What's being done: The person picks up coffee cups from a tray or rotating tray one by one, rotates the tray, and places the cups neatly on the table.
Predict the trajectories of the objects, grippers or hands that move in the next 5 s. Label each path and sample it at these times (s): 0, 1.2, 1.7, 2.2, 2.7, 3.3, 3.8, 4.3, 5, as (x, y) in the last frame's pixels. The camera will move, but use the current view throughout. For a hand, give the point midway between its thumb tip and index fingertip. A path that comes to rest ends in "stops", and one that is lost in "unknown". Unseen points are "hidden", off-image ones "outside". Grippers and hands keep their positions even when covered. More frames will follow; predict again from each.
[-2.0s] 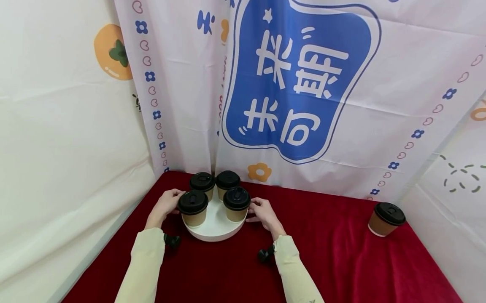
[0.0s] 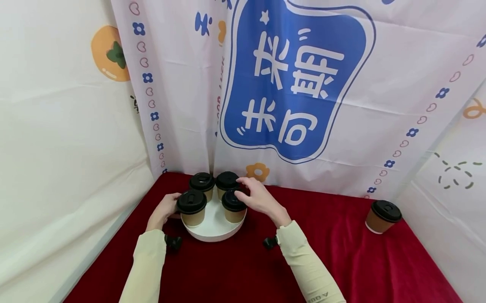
brown paper coffee cup with black lid: (234, 206) (233, 207) (233, 207) (232, 206) (249, 198) (280, 202) (311, 205) (334, 206) (350, 211)
right hand: (230, 187) (220, 202) (219, 201) (223, 196) (242, 187) (273, 189) (302, 193) (324, 194) (340, 200)

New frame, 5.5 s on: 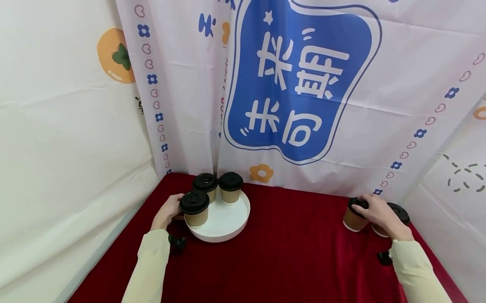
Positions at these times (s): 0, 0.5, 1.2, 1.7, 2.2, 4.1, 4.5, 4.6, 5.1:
right hand: (347, 204) (347, 206) (341, 190) (322, 184) (298, 185) (243, 203) stops

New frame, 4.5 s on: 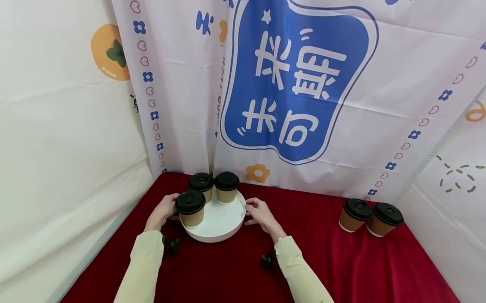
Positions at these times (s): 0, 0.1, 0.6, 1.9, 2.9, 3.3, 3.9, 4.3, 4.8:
left hand: (179, 200) (179, 200) (180, 200) (180, 174) (208, 207) (212, 222) (212, 234) (210, 236) (206, 237)

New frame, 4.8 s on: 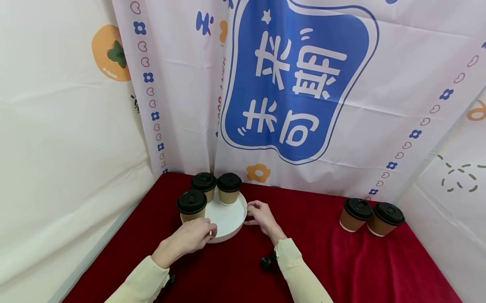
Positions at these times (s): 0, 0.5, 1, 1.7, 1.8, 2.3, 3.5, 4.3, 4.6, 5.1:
brown paper coffee cup with black lid: (229, 188) (231, 190) (232, 190) (232, 190) (232, 190) (233, 191) (236, 195) stops
left hand: (207, 237) (200, 237) (209, 234) (217, 234) (217, 235) (214, 235) (209, 232) (221, 234) (218, 236) (212, 237)

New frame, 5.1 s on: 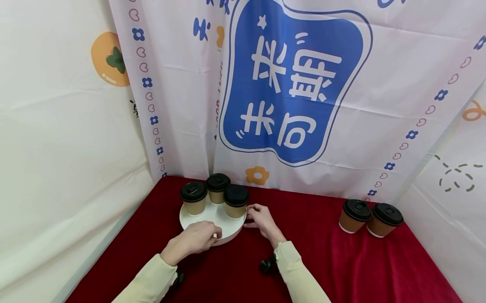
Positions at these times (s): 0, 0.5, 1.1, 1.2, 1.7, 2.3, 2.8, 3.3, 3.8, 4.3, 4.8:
left hand: (211, 240) (222, 234) (225, 234) (224, 235) (218, 237) (212, 239) (211, 234) (203, 216) (191, 201) (176, 189) (174, 198)

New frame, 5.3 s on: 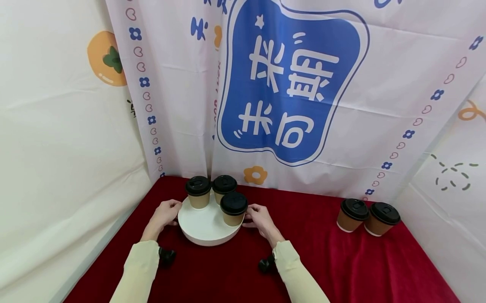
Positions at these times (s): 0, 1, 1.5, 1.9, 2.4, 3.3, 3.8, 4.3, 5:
brown paper coffee cup with black lid: (233, 209) (233, 209) (233, 209) (233, 209) (231, 210) (231, 211) (231, 210) (229, 210) (251, 203)
right hand: (238, 207) (246, 196) (243, 185) (231, 185) (220, 198) (218, 205) (220, 203) (220, 201) (242, 194)

